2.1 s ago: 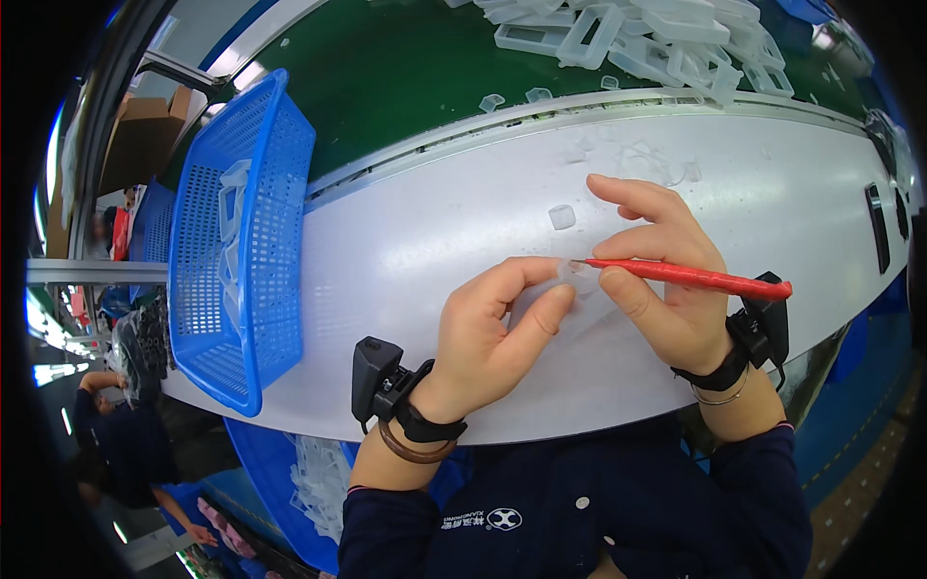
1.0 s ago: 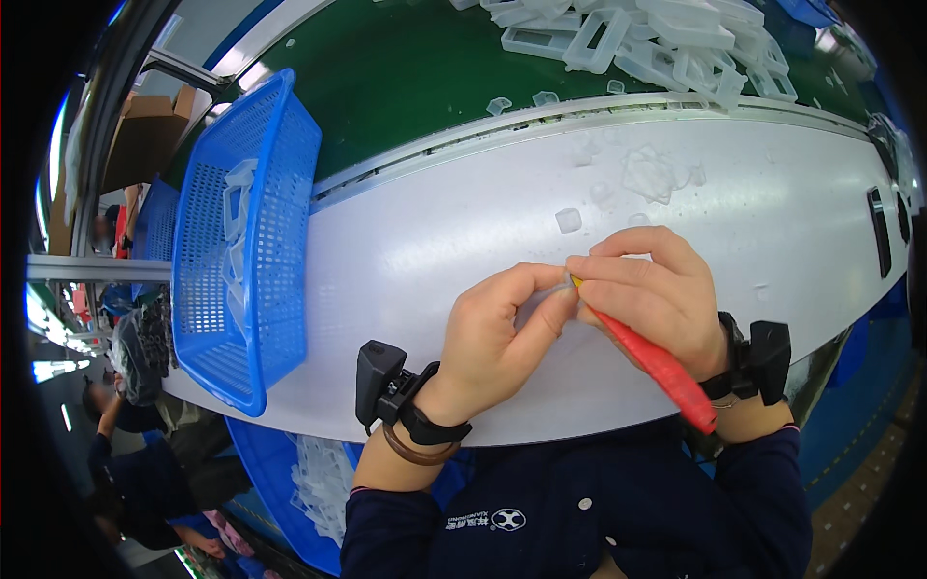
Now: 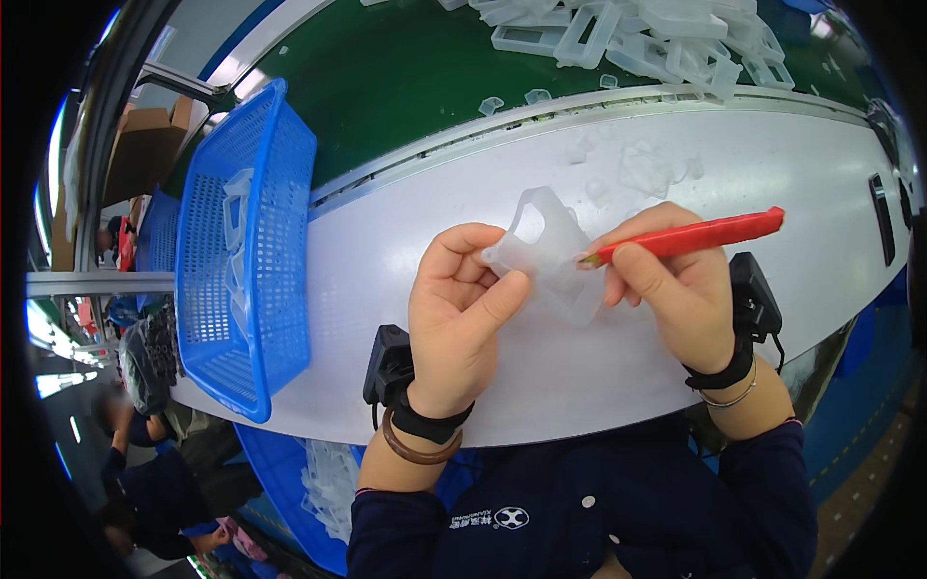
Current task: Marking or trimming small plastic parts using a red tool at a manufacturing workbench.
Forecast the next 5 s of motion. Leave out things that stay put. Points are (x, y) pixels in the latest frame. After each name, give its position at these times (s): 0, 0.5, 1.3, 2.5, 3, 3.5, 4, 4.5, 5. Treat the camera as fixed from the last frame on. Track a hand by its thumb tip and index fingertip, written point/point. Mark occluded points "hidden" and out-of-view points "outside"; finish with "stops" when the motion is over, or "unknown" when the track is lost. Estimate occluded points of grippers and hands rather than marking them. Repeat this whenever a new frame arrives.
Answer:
red craft knife: (685, 237) (871, 184) (694, 212) (672, 258) (689, 272) (663, 279) (806, 205) (681, 269) (643, 358)
translucent plastic case: (547, 256) (509, 219) (220, 272) hidden hidden hidden hidden hidden hidden
translucent plastic case: (587, 35) (587, 35) (587, 35) (560, 280) (552, 293) (547, 292) (584, 329) (575, 310) (563, 307)
left hand: (512, 281)/(493, 227) (457, 264)/(449, 210) (267, 335)/(267, 331) (519, 269)/(522, 206) (551, 305)/(512, 223) (553, 308)/(513, 227) (573, 334)/(573, 280) (564, 310)/(558, 286) (558, 309)/(554, 291)
right hand: (639, 242)/(626, 234) (839, 144)/(822, 129) (635, 216)/(632, 211) (616, 296)/(607, 286) (608, 295)/(607, 280) (587, 301)/(591, 286) (729, 163)/(738, 141) (602, 287)/(601, 274) (586, 311)/(583, 294)

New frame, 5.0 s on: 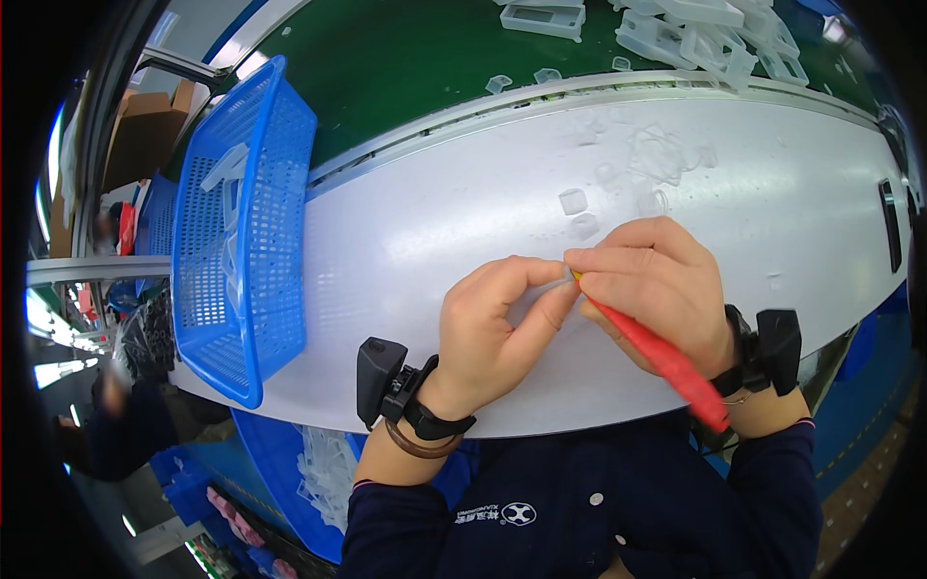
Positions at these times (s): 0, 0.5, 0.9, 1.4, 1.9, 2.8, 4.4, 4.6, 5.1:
red craft knife: (656, 352) (675, 205) (685, 262) (739, 195) (758, 172) (710, 203) (786, 239) (766, 197) (696, 244)
translucent plastic case: (574, 294) (538, 298) (571, 245) (597, 254) (459, 171) hidden hidden hidden hidden
translucent plastic case: (543, 19) (543, 19) (543, 19) (543, 19) (543, 19) (546, 16) (582, 307) (579, 310) (573, 313)
left hand: (565, 296)/(562, 277) (509, 265)/(522, 230) (559, 291)/(541, 229) (535, 282)/(528, 241) (413, 217)/(401, 188) (550, 49)/(571, 28) (566, 293)/(561, 245) (565, 285)/(562, 245) (569, 293)/(566, 257)
right hand: (596, 299)/(594, 280) (646, 222)/(635, 229) (609, 303)/(602, 291) (727, 205)/(695, 207) (732, 180)/(722, 177) (668, 194)/(670, 183) (718, 175)/(730, 158) (699, 173)/(705, 158) (613, 268)/(611, 252)

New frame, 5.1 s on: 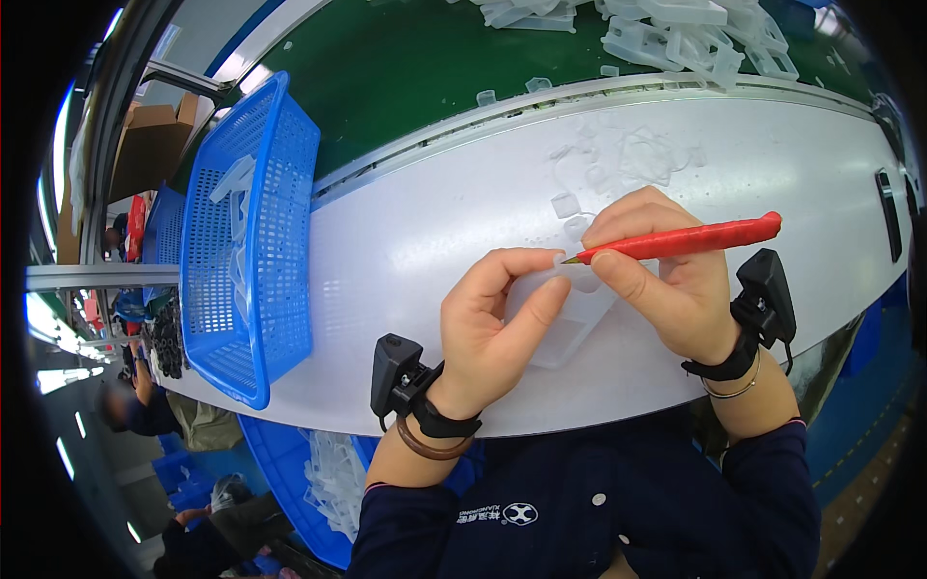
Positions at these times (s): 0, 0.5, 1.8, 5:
red craft knife: (678, 240) (672, 254) (661, 252) (750, 196)
translucent plastic case: (562, 311) (560, 311) (540, 242) hidden
left hand: (559, 292)/(555, 258) (559, 288)/(554, 257) (526, 280)/(489, 231) (526, 70)/(525, 66)
right hand: (597, 267)/(595, 251) (590, 274)/(592, 253) (580, 273)/(579, 258) (685, 190)/(685, 178)

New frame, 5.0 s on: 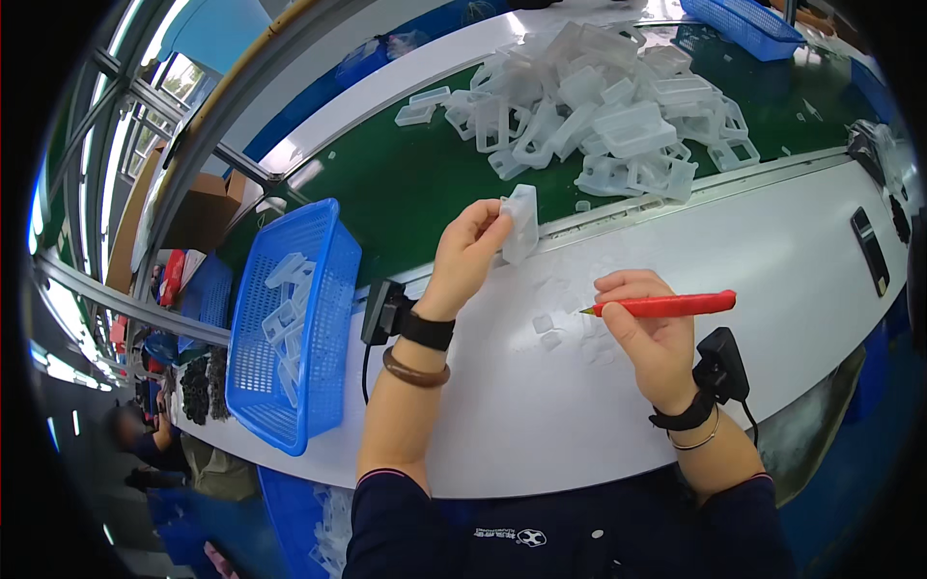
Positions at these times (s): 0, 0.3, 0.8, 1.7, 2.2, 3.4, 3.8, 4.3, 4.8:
red craft knife: (662, 305) (592, 336) (599, 361) (582, 416) (601, 326) (609, 345) (602, 340) (585, 339) (702, 260)
translucent plastic case: (519, 223) (520, 365) (514, 373) (523, 382) (513, 358) (517, 355) (508, 357) (509, 355) (458, 363)
left hand: (513, 219)/(514, 212) (487, 340)/(509, 315) (505, 371)/(499, 334) (518, 386)/(512, 347) (491, 363)/(478, 332) (488, 363)/(471, 328) (498, 364)/(479, 333) (505, 368)/(483, 336) (443, 362)/(439, 326)
right hand: (608, 311)/(607, 302) (555, 363)/(550, 360) (544, 376)/(543, 362) (554, 371)/(547, 349) (566, 347)/(564, 340) (557, 344)/(558, 336) (550, 359)/(545, 349) (541, 361)/(535, 357) (644, 261)/(646, 253)

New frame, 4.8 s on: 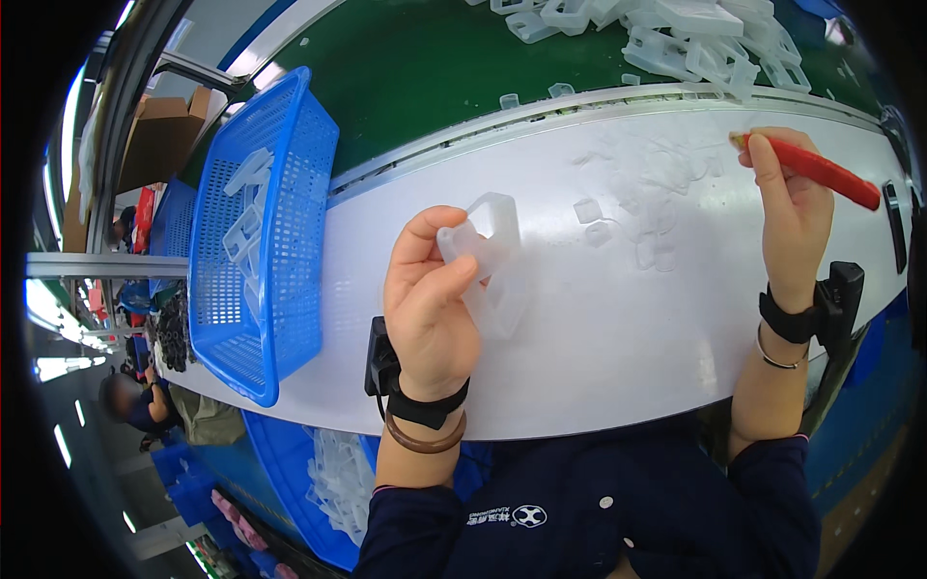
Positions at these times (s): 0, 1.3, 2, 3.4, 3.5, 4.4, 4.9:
red craft knife: (808, 165) (677, 321) (861, 151) (790, 210) (787, 208) (732, 207) (709, 229)
translucent plastic case: (485, 263) (588, 241) (557, 234) hidden hidden hidden hidden
translucent plastic case: (658, 55) (658, 55) (658, 55) (665, 50) (676, 54) (585, 167) (585, 226)
left hand: (463, 262)/(456, 207) (567, 297)/(557, 258) (480, 274)/(491, 260) (647, 65)/(627, 61) (625, 65)/(614, 59) (554, 178)/(551, 149) (567, 263)/(556, 219)
right hand: (739, 148)/(739, 140) (609, 320)/(616, 305) (866, 154)/(850, 140) (737, 179)/(741, 170) (729, 181)/(730, 173) (683, 208)/(660, 196) (647, 248)/(634, 241)

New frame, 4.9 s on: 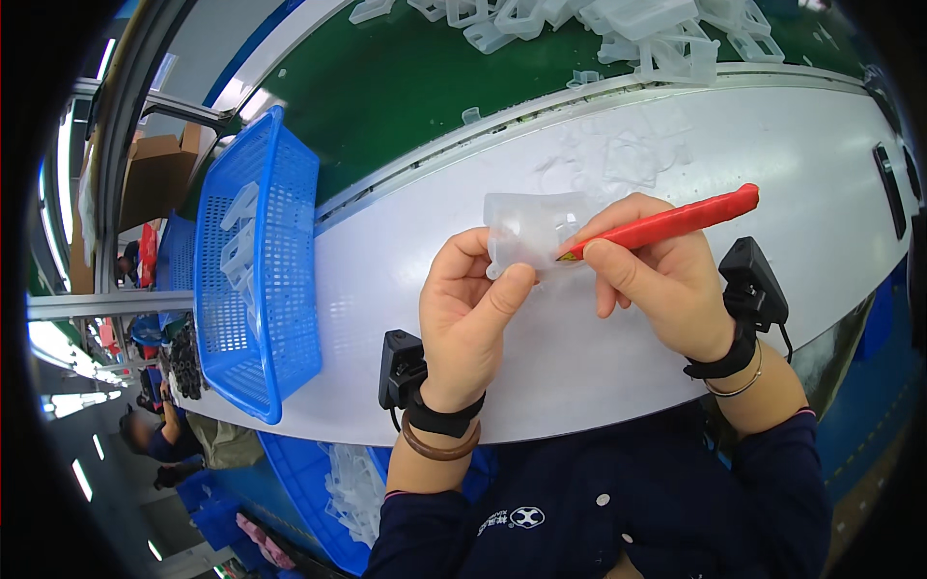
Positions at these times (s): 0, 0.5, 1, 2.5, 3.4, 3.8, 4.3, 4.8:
red craft knife: (662, 224) (782, 165) (699, 211) (740, 234) (636, 253) (644, 245) (652, 252) (699, 216)
translucent plastic case: (539, 234) (368, 254) (529, 278) (558, 313) (527, 262) (537, 271) (539, 270) (522, 265)
left hand: (520, 274)/(510, 231) (296, 300)/(277, 259) (495, 284)/(483, 236) (562, 346)/(569, 289) (531, 311)/(516, 252) (534, 315)/(521, 255) (540, 315)/(527, 257) (518, 303)/(504, 249)
right hand: (596, 252)/(585, 246) (715, 126)/(718, 117) (619, 233)/(620, 217) (649, 194)/(655, 168) (581, 289)/(565, 276) (590, 274)/(572, 261) (580, 279)/(568, 260) (631, 203)/(632, 188)

